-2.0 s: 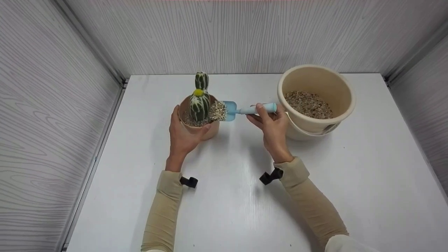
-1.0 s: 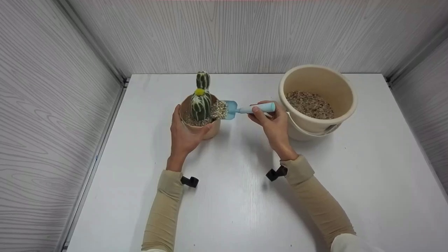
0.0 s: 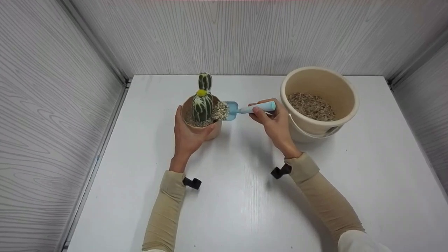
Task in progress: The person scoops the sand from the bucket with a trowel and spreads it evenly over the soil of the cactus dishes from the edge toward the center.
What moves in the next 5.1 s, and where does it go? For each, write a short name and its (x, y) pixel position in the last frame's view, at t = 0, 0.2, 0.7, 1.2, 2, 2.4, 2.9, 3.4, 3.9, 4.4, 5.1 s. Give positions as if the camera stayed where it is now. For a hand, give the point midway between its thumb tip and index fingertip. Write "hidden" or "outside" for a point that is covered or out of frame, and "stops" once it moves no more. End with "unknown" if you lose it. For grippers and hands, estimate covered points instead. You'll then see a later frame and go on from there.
right hand: (252, 104) (252, 103) (252, 101) (252, 100) (253, 97) (253, 97) (254, 96) stops

